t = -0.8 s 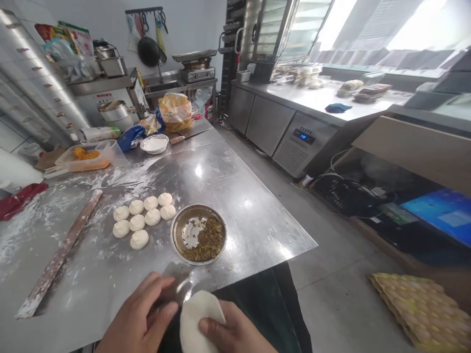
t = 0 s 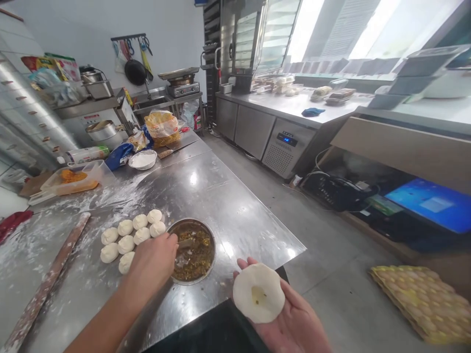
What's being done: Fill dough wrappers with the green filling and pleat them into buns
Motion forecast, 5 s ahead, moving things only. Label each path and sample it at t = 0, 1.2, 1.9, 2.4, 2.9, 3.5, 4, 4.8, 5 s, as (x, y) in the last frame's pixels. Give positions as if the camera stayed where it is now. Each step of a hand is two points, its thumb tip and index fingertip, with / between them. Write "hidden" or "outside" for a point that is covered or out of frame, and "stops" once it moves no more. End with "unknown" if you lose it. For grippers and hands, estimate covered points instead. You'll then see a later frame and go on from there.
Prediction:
round dough wrapper / bun: (258, 293) (246, 299) (240, 280) (239, 277) (240, 268) (237, 266) (236, 268) (208, 247) (212, 252)
flat metal filling spatula: (184, 243) (175, 258) (180, 250) (185, 256) (181, 252) (172, 238) (183, 248) (197, 246) (200, 258)
left hand: (177, 245)/(175, 252) (170, 252)/(166, 261) (176, 253)/(178, 259) (187, 254)/(191, 256) (183, 249)/(183, 249) (170, 237)/(174, 239) (188, 247)/(189, 249) (178, 265)/(196, 248) (172, 278)/(195, 260)
right hand: (273, 271)/(247, 260) (257, 270)/(239, 273) (248, 253)/(228, 251) (246, 251)/(229, 248) (249, 246)/(233, 241) (247, 247)/(235, 239) (244, 248)/(233, 242) (222, 231)/(208, 224) (227, 232)/(212, 226)

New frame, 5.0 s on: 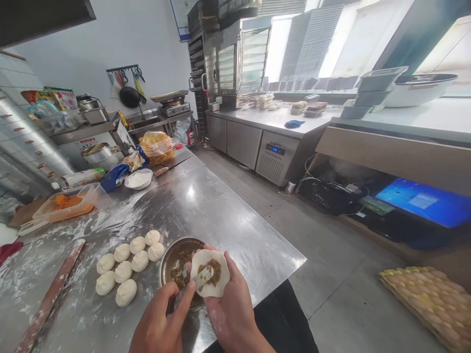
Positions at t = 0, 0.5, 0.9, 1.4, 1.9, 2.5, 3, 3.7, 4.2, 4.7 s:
round dough wrapper / bun: (210, 273) (214, 273) (209, 282) (210, 283) (236, 277) (238, 290) (244, 286) (210, 271) (212, 275) (236, 277)
flat metal filling spatula: (199, 280) (192, 284) (186, 282) (187, 277) (166, 256) (182, 279) (183, 282) (200, 278) (202, 275) (162, 264)
left hand: (171, 306)/(194, 283) (168, 300)/(183, 284) (162, 285)/(175, 284) (170, 282)/(178, 282) (154, 268)/(164, 257) (178, 278)/(189, 280) (183, 278)/(186, 279) (177, 303)/(198, 282) (178, 304)/(200, 282) (155, 279)/(162, 282)
right hand: (223, 250)/(209, 245) (227, 250)/(211, 246) (223, 253)/(205, 251) (226, 254)/(205, 253) (240, 259)/(226, 247) (240, 269)/(230, 262) (247, 266)/(238, 260) (223, 248)/(208, 245) (224, 251)/(209, 251) (241, 259)/(228, 254)

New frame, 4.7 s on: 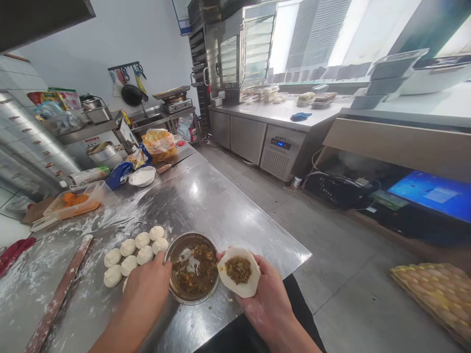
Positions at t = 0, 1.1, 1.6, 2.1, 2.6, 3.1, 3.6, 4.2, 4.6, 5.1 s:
round dough wrapper / bun: (238, 272) (241, 276) (232, 274) (232, 276) (212, 274) (213, 277) (239, 266) (249, 281) (246, 283) (242, 273)
flat metal filling spatula: (166, 258) (182, 278) (178, 274) (176, 276) (204, 275) (201, 282) (167, 255) (185, 285) (186, 287) (185, 279)
left hand: (160, 272)/(167, 275) (173, 278)/(180, 276) (172, 274)/(176, 272) (170, 277)/(174, 272) (179, 302)/(199, 281) (176, 307)/(199, 287) (155, 273)/(166, 267) (175, 281)/(184, 285) (177, 284)/(187, 286) (177, 278)/(183, 276)
right hand: (244, 254)/(231, 249) (243, 259)/(237, 251) (236, 254)/(229, 252) (236, 254)/(229, 253) (223, 252)/(210, 251) (224, 251)/(211, 252) (244, 250)/(234, 240) (252, 263)/(243, 255) (248, 263)/(240, 257) (244, 254)/(241, 253)

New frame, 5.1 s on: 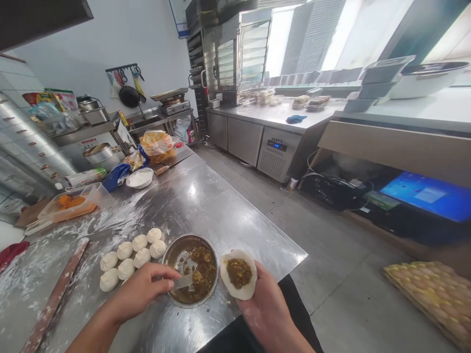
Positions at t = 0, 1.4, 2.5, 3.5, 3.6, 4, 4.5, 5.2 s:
round dough wrapper / bun: (238, 275) outside outside outside outside outside outside outside
flat metal filling spatula: (182, 282) outside outside outside outside outside outside outside
left hand: (174, 281)/(180, 279) outside outside outside outside outside outside outside/(199, 346)
right hand: (241, 256)/(237, 255) (229, 315)/(209, 332) outside outside outside outside outside outside

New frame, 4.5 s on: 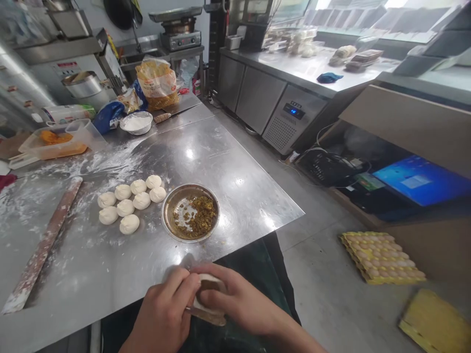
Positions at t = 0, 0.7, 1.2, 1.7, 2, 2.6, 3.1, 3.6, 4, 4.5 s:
round dough wrapper / bun: (208, 296) (207, 289) (207, 288) (206, 288) (205, 288) (206, 286) (208, 288) (207, 287) (206, 289) (206, 285)
flat metal filling spatula: (205, 316) (209, 314) (206, 312) (208, 309) (210, 312) (211, 313) (210, 323) (213, 315) (212, 325) (212, 318)
left hand: (189, 291)/(202, 277) (191, 289)/(203, 270) (187, 289)/(200, 274) (182, 294)/(204, 267) (185, 294)/(205, 271) (186, 295)/(206, 269) (187, 295)/(202, 276) (186, 294)/(208, 266) (187, 293)/(206, 273) (186, 290)/(204, 264)
right hand: (199, 297)/(193, 283) (201, 278)/(196, 282) (201, 293)/(191, 277) (202, 280)/(192, 278) (201, 287)/(192, 282) (198, 281)/(194, 289) (212, 256)/(196, 280) (208, 251)/(196, 279) (205, 253)/(193, 276) (208, 247)/(193, 281)

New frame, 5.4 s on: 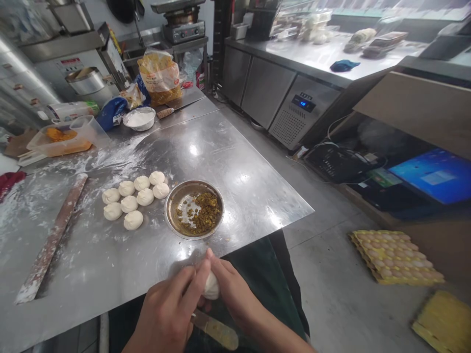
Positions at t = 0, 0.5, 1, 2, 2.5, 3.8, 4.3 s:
round dough wrapper / bun: (210, 285) (210, 289) (211, 286) (208, 284) (208, 288) (104, 228) (100, 227)
flat metal filling spatula: (214, 329) (206, 340) (208, 341) (201, 342) (198, 342) (91, 226) hidden
left hand: (190, 291)/(207, 269) (191, 296)/(205, 280) (190, 303)/(207, 278) (187, 309)/(204, 285) (188, 309)/(201, 286) (93, 224)/(105, 219) (122, 248)/(128, 247)
right hand: (210, 247)/(196, 280) (204, 255)/(192, 278) (210, 245)/(194, 280) (204, 248)/(193, 279) (202, 250)/(193, 283) unknown

